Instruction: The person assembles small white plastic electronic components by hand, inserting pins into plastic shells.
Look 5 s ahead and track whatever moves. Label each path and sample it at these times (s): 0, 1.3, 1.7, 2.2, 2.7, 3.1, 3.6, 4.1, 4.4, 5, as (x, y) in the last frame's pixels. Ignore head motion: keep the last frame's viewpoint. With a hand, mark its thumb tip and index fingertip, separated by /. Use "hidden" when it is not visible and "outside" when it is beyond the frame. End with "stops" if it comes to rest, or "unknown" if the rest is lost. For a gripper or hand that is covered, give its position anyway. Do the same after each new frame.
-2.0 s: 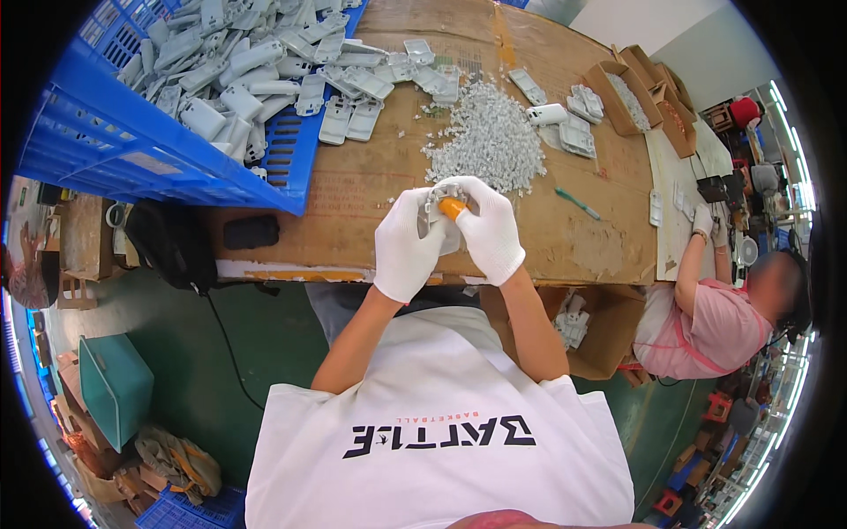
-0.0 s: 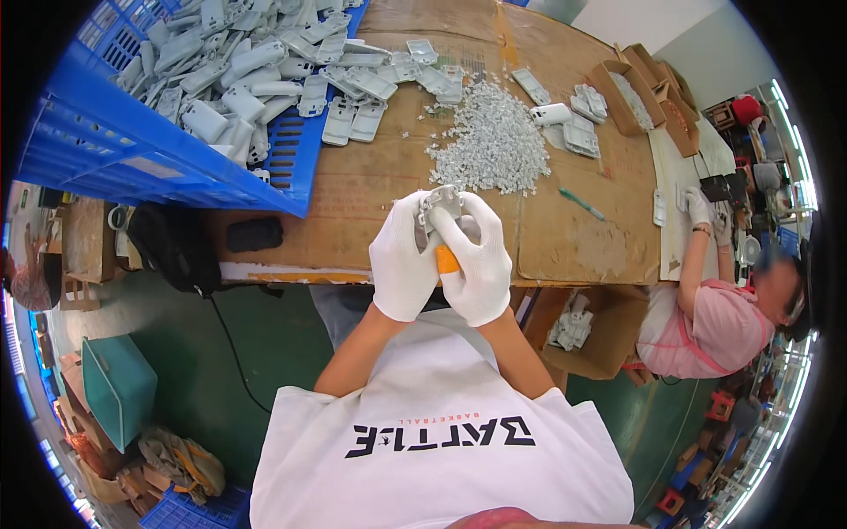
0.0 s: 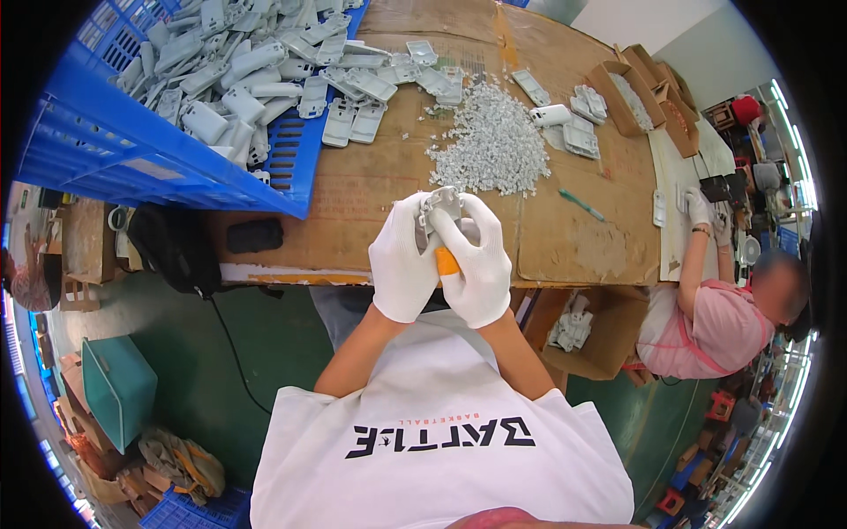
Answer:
small orange hand tool: (447, 261) hidden (596, 195) (526, 205) (519, 205) (465, 220) (471, 224) (473, 232) (458, 231) (469, 277)
white plastic shell: (441, 214) (649, 195) (659, 209) stops
white plastic shell: (367, 122) (367, 122) (368, 147) (410, 188) (447, 221) (460, 217) (461, 222) (468, 227) (449, 228) (457, 243)
left hand: (441, 226)/(428, 197) (369, 141)/(353, 131) (364, 158)/(353, 158) (411, 184)/(396, 164) (447, 221)/(443, 188) (457, 223)/(454, 204) (460, 226)/(460, 215) (468, 238)/(470, 220) (444, 233)/(444, 201) (454, 250)/(452, 214)
right hand: (438, 250)/(434, 215) (638, 199)/(648, 198) (602, 193)/(602, 182) (526, 208)/(525, 198) (520, 209)/(519, 200) (468, 220)/(465, 210) (466, 217)/(473, 192) (469, 232)/(470, 205) (457, 229)/(461, 216) (467, 269)/(461, 241)

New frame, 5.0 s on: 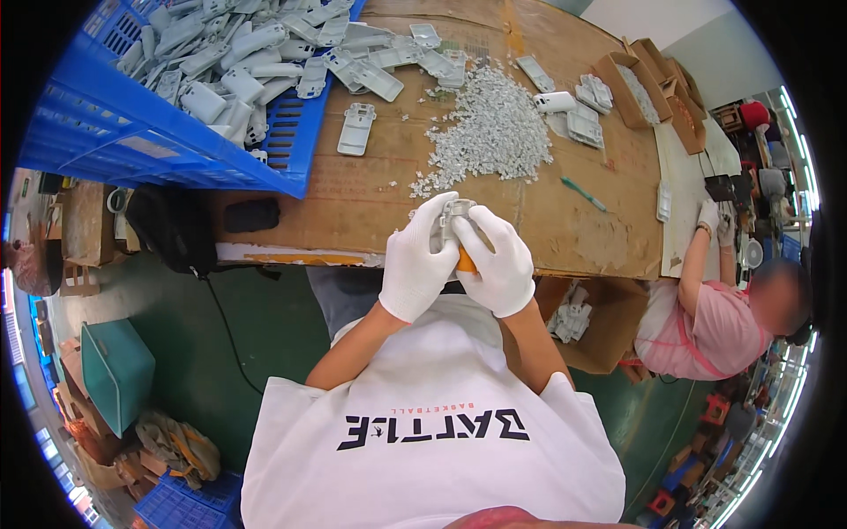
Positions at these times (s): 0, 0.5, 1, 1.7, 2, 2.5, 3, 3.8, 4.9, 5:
small orange hand tool: (466, 261) (468, 260) (473, 257) (466, 259) (472, 255) (468, 259) (464, 250) (501, 269) (478, 196) (479, 197)
white plastic shell: (454, 225) (455, 229) (459, 228) (457, 228) (462, 227) (463, 227) (457, 227) (491, 227) (655, 192) (655, 192)
white plastic shell: (356, 130) (356, 130) (356, 130) (356, 130) (356, 130) (356, 130) (356, 130) (356, 130) (373, 138) (381, 156)
left hand: (451, 232)/(450, 196) (451, 244)/(452, 202) (455, 239)/(454, 200) (451, 239)/(447, 204) (456, 238)/(455, 199) (453, 242)/(456, 200) (448, 237)/(448, 201) (507, 202)/(496, 176) (365, 150)/(355, 134) (370, 169)/(364, 125)
right hand: (464, 253)/(458, 223) (466, 257)/(457, 229) (468, 248)/(468, 223) (464, 255)/(462, 229) (466, 250)/(467, 225) (464, 251)/(461, 223) (466, 248)/(456, 223) (492, 261)/(504, 206) (481, 197)/(477, 179) (480, 191)/(472, 174)

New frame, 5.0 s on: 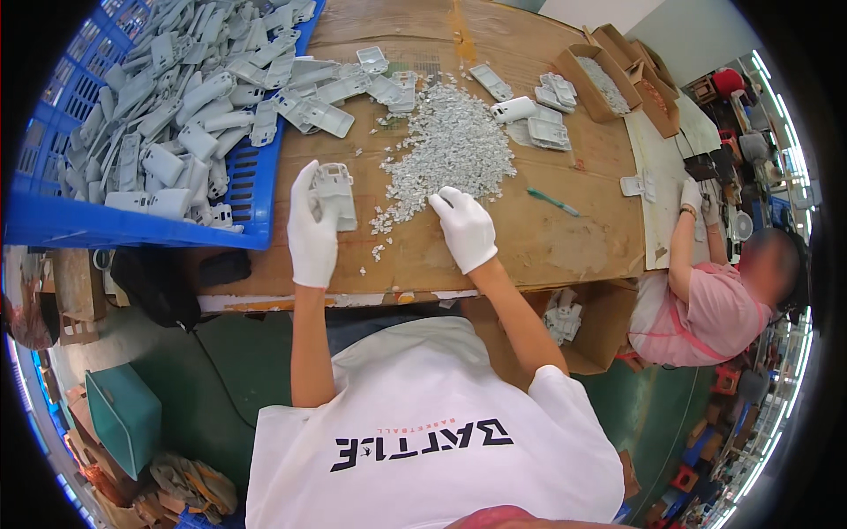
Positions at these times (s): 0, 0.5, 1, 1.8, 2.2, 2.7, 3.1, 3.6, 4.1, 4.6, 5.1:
small orange hand tool: (444, 221) (449, 223) (453, 225) (415, 240) (422, 240) (426, 243) (434, 247) (425, 244) (426, 272) (433, 272) (440, 271)
white plastic shell: (336, 197) (387, 265) (408, 259) (401, 247) (409, 257) (411, 257) (409, 259) (409, 256) (396, 248) (390, 245) (424, 229)
left hand: (329, 209)/(317, 166) (375, 265)/(374, 225) (400, 258)/(398, 223) (405, 245)/(398, 215) (411, 251)/(409, 221) (412, 253)/(415, 221) (412, 250)/(410, 219) (408, 250)/(407, 223) (404, 245)/(396, 217) (399, 248)/(393, 218) (415, 233)/(411, 199)
right hand: (445, 213)/(434, 199) (442, 220)/(444, 221) (454, 225)/(450, 219) (418, 239)/(415, 229) (424, 242)/(409, 220) (422, 243)/(418, 234) (426, 247)/(413, 232) (423, 245)/(412, 233) (421, 264)/(412, 242) (413, 265)/(406, 241) (436, 264)/(434, 238)

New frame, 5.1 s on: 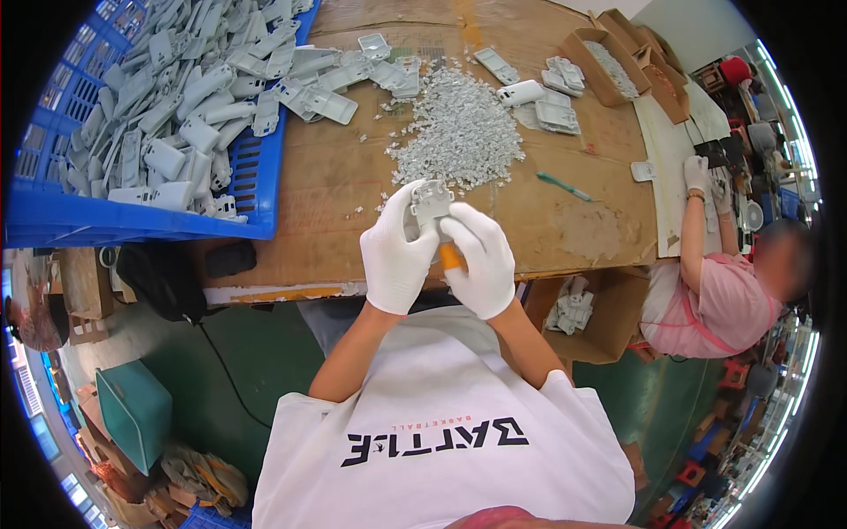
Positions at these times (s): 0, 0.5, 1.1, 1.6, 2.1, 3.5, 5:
small orange hand tool: (450, 257) (520, 208) (624, 181) (563, 191) (477, 207) (431, 225) (446, 259)
white plastic shell: (431, 212) (526, 185) (608, 177) (648, 175) stops
white plastic shell: (331, 106) (331, 106) (331, 106) (323, 148) (350, 206) (410, 234) (419, 230)
left hand: (424, 217)/(418, 182) (388, 178)/(382, 150) (348, 137)/(342, 120) (331, 157)/(307, 151) (349, 197)/(351, 165) (418, 232)/(416, 211) (428, 237)/(424, 203)
right hand: (445, 249)/(442, 222) (521, 210)/(530, 197) (624, 182)/(641, 174) (469, 205)/(461, 192) (479, 206)/(478, 204) (426, 223)/(420, 202) (442, 254)/(429, 226)

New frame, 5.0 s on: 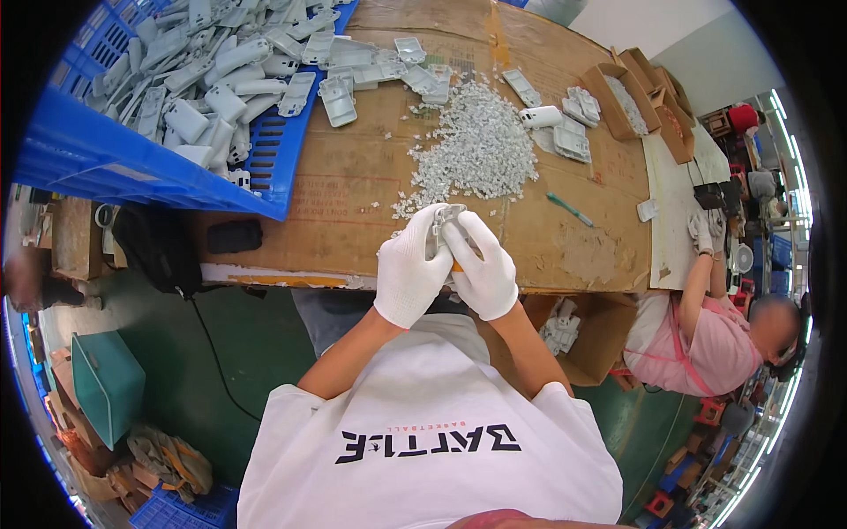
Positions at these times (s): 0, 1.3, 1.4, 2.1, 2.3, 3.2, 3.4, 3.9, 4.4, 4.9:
small orange hand tool: (457, 264) (481, 292) (481, 292) hidden hidden hidden (520, 219) (482, 221) (469, 226) (465, 227)
white plastic shell: (445, 230) (492, 230) (495, 230) (511, 230) (513, 232) (640, 184) (644, 191) stops
white plastic shell: (337, 101) (337, 101) (337, 101) (337, 101) (337, 101) (337, 101) (344, 98) (341, 153) (349, 166) (392, 218)
left hand: (444, 240)/(444, 207) (474, 234)/(473, 200) (476, 234)/(475, 201) (486, 235)/(490, 198) (481, 239)/(488, 202) (363, 143)/(362, 115) (368, 140)/(366, 120) (358, 180)/(358, 171) (341, 165)/(324, 140) (377, 222)/(373, 190)
right hand: (452, 260)/(446, 231) (480, 284)/(483, 259) (481, 284)/(484, 259) (480, 277)/(497, 255) (473, 275)/(492, 255) (619, 186)/(626, 182) (522, 220)/(522, 206) (480, 226)/(485, 217) (471, 227)/(467, 222) (462, 226)/(461, 227)

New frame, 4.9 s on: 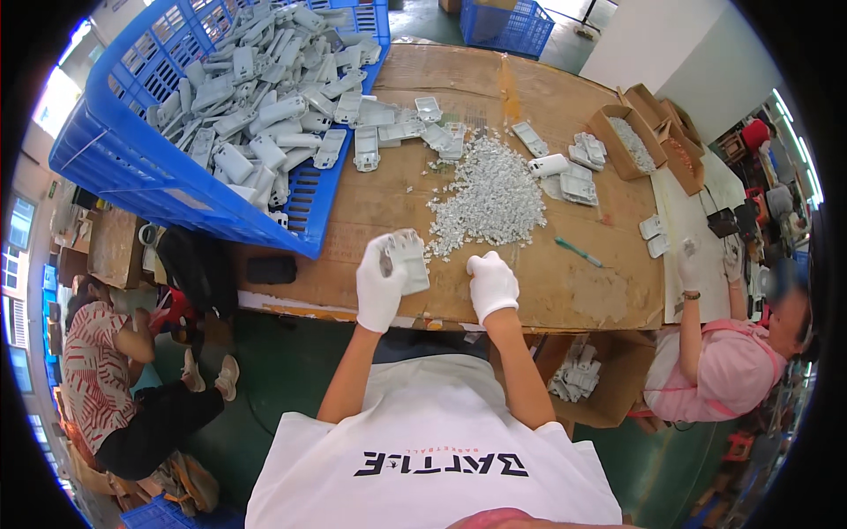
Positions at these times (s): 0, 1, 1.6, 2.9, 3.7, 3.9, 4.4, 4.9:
small orange hand tool: (478, 271) (464, 272) (440, 272) (453, 291) (450, 299) (457, 294) (460, 297) (474, 291)
white plastic shell: (409, 261) (426, 289) (429, 273) (436, 271) (432, 278) (437, 273) (444, 270) (459, 258)
left hand: (397, 266)/(394, 237) (421, 290)/(416, 262) (430, 280)/(427, 256) (432, 279)/(431, 248) (435, 293)/(433, 258) (444, 285)/(441, 252) (449, 282)/(448, 252) (458, 276)/(457, 243)
right hand: (477, 272)/(476, 273) (463, 274)/(461, 262) (437, 273)/(438, 262) (451, 289)/(448, 270) (451, 299)/(445, 279) (455, 293)/(451, 272) (460, 295)/(453, 269) (470, 288)/(466, 261)

